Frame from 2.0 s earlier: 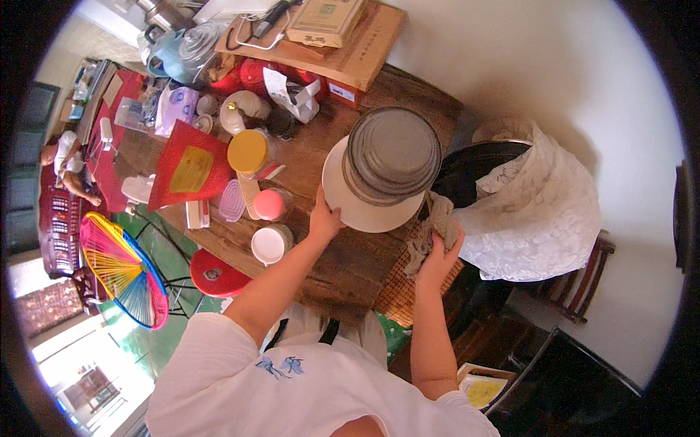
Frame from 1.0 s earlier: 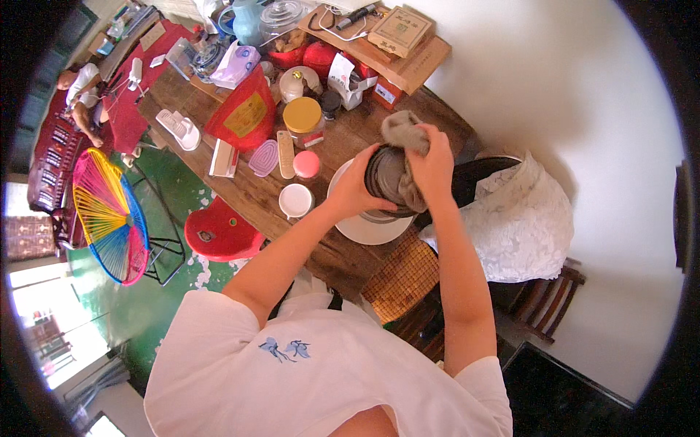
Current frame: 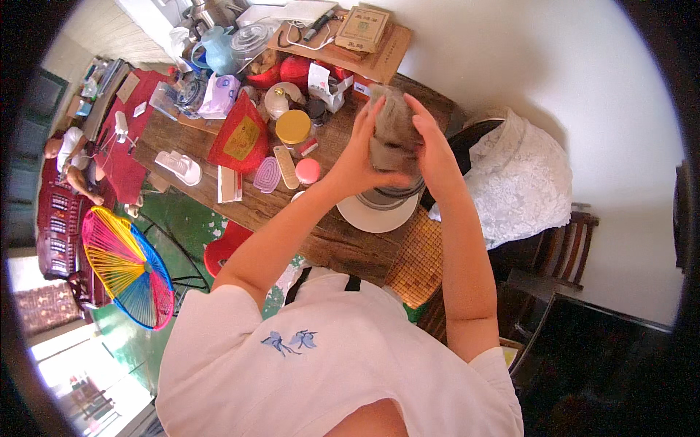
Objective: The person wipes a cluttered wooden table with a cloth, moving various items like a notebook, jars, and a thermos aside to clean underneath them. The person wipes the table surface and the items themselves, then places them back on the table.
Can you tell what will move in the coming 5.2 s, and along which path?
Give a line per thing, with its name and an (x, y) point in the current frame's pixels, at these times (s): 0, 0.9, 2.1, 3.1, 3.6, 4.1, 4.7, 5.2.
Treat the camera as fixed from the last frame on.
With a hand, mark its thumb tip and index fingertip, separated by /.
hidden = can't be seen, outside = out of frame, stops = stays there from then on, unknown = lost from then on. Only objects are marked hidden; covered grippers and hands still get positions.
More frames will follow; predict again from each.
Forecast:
gray-brown cleaning cloth: (394, 131) (407, 122) (416, 213) (412, 138) (412, 202) (404, 197) (400, 129) (394, 110)
large dark canister with red label: (388, 191) (383, 173) (387, 165) (394, 166) (390, 164) (387, 168) (380, 173) (380, 173)
left hand: (394, 163)/(373, 101) (409, 121)/(406, 108) (413, 193)/(407, 177) (389, 196)/(385, 130) (381, 189)/(378, 130) (391, 182)/(385, 131) (361, 128)/(367, 119) (367, 144)/(380, 127)
right hand: (415, 121)/(422, 100) (408, 162)/(426, 144) (457, 168)/(449, 149) (417, 151)/(418, 127) (418, 215)/(425, 192) (408, 209)/(416, 186) (417, 159)/(408, 133) (390, 133)/(390, 119)

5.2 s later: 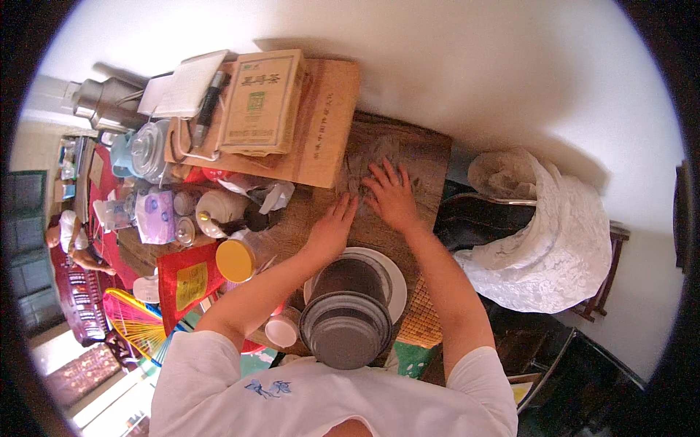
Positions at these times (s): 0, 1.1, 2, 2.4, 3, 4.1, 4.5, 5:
gray-brown cleaning cloth: (372, 164) (402, 218) (413, 226) (413, 226) (413, 226) hidden hidden hidden
large dark canister with red label: (347, 314) (347, 314) (353, 313) (353, 376) (317, 378) (308, 379) stops
large white plate: (383, 279) (383, 279) (383, 279) (383, 279) (383, 279) (374, 280) (362, 329) (341, 392)
left hand: (342, 224)/(355, 197) (314, 329)/(306, 267) (311, 270)/(338, 261) (314, 343)/(335, 331) (289, 347)/(307, 338) (336, 368)/(337, 358) (370, 375)/(360, 348) (347, 418)/(340, 390)
right hand: (371, 198)/(367, 179) (400, 230)/(403, 215) (386, 289)/(395, 267) (387, 335)/(391, 315) (360, 343)/(361, 324) (413, 304)/(421, 282) (430, 315)/(425, 294) (390, 240)/(392, 217)

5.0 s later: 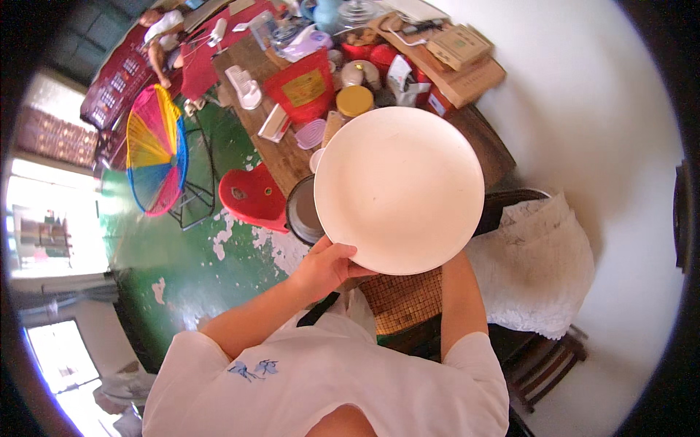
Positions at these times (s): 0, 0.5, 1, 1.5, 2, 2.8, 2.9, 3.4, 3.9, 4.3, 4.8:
gray-brown cleaning cloth: hidden (453, 249) (173, 298) (179, 294) (185, 295) (418, 231) (447, 224) (424, 201) (407, 186) (458, 162) (457, 198)
large white plate: (399, 190) (176, 257) (152, 320) (144, 338) (146, 317) (201, 176) (230, 142) (409, 141) (440, 225) (435, 241) (428, 250)
left hand: (352, 248)/(363, 224) (185, 277)/(193, 261) (191, 321)/(185, 307) (198, 337)/(185, 325) (200, 324)/(190, 306) (216, 237)/(213, 201) (226, 209)/(225, 171) (356, 157)/(378, 134) (381, 216)/(421, 194) (452, 171)/(469, 155) (443, 203)/(463, 194)
right hand: (436, 194)/(448, 181) (472, 245)/(475, 225) (179, 299)/(177, 280) (190, 292)/(176, 287) (198, 294)/(186, 289) (418, 222)/(436, 208) (447, 217)/(463, 211) (439, 194)/(440, 190) (428, 293)/(443, 296) (412, 301)/(424, 306) (405, 310)/(416, 315)

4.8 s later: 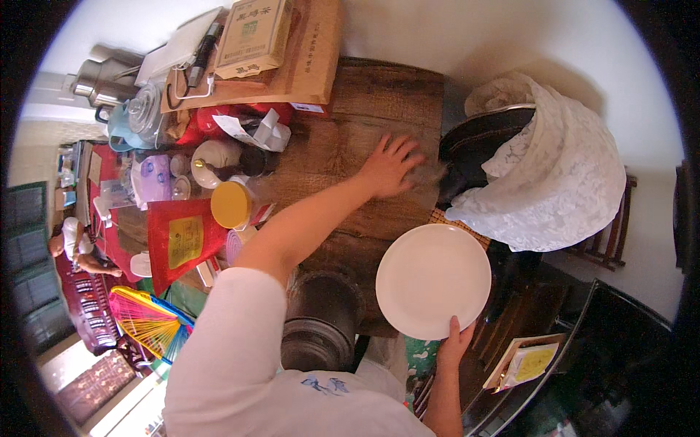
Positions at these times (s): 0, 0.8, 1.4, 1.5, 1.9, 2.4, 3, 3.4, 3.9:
gray-brown cleaning cloth: (416, 169) (327, 146) (328, 213) (329, 212) (317, 235) stops
large dark canister with red label: (320, 324) (320, 324) (320, 324) (320, 324) (320, 324) (319, 329) (357, 309) (404, 131) (406, 88)
large white plate: (433, 281) (409, 244) (391, 133) (390, 127) (394, 110) (371, 136) stops
left hand: (407, 184)/(418, 156) (328, 166)/(333, 140) (319, 231)/(336, 208) (320, 232)/(338, 208) (304, 279)/(301, 248) (279, 314)/(305, 304) (303, 279)/(329, 265) (347, 105)/(369, 122) (362, 70)/(377, 86)
right hand: (455, 317)/(469, 305) (444, 277)/(456, 261) (415, 165)/(431, 153) (415, 157)/(428, 147) (423, 139)/(426, 134) (369, 280)/(372, 265) (400, 260)/(389, 245) (452, 121)/(426, 117) (452, 91)/(434, 92)

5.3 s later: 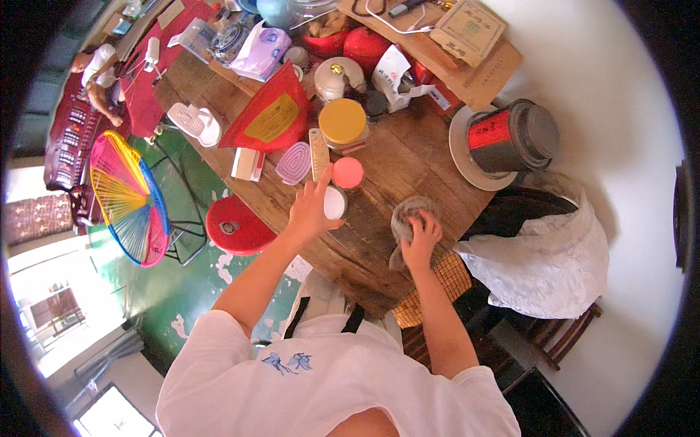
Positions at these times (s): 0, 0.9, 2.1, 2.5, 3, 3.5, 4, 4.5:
gray-brown cleaning cloth: (411, 224) (407, 241) (351, 226) (351, 226) (351, 226) (351, 226) (351, 226) (352, 217)
jar with white lid: (332, 203) (415, 170) hidden (409, 169) stops
clear jar with yellow lid: (343, 125) (343, 125) (397, 171) (462, 200) (471, 192) stops
red pouch with gold label: (271, 115) (271, 115) (271, 115) (269, 100) (321, 170) (446, 254) (446, 223) (446, 230)
beige remote control: (319, 153) (319, 153) (319, 153) (319, 153) (319, 153) (319, 153) (319, 153) (334, 167)
left hand: (338, 223)/(328, 164) (419, 195)/(414, 135) (266, 197)/(264, 168) (240, 94)/(248, 64) (288, 161)/(307, 120) (417, 302)/(437, 272) (320, 179)/(299, 150) (324, 196)/(324, 159)
right hand: (405, 235)/(408, 218) (394, 253)/(403, 237) (383, 190)/(437, 161) (447, 205)/(485, 195) (419, 231)/(470, 202) (424, 256)/(439, 245) (434, 243)/(452, 241) (342, 237)/(358, 215)

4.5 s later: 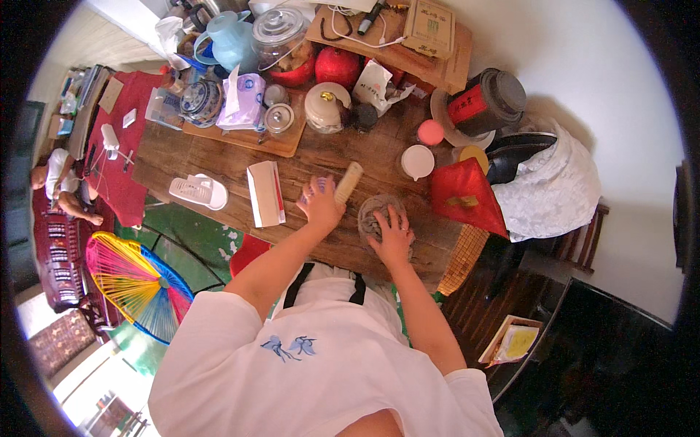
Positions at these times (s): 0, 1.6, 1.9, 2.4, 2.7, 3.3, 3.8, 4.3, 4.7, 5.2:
gray-brown cleaning cloth: (380, 219) (374, 185) (361, 181) (345, 166) (317, 96) (329, 161) (364, 176) (359, 198) (370, 196) (371, 212)
purple ridged plastic piece: (315, 190) hidden (393, 196) (393, 196) (393, 196) (393, 196) (393, 196) (393, 196) hidden hidden
beige remote control: (348, 182) (405, 217) stops
small jar with black lid: (364, 117) (354, 184) (352, 192) (318, 192) (309, 187) (288, 172) stops
cream ceramic jar with gold knob: (328, 107) (328, 107) (328, 107) (328, 107) (319, 115) (330, 155) (337, 184) (342, 181) (335, 188) (336, 194)
left hand: (344, 210)/(330, 178) (355, 198)/(359, 169) (365, 200)/(357, 177) (326, 208)/(316, 179) (316, 203)/(306, 171) (300, 188)/(281, 157) (307, 194)/(283, 165) (347, 209)/(324, 168) (324, 215)/(321, 166) (331, 218)/(328, 173)
right hand: (375, 239)/(381, 215) (379, 202)/(384, 176) (367, 186)/(371, 168) (355, 171)/(357, 148) (338, 110)/(328, 87) (341, 167)/(337, 143) (378, 180)/(381, 157) (368, 214)/(364, 191) (386, 199)/(380, 174) (373, 205)/(367, 187)

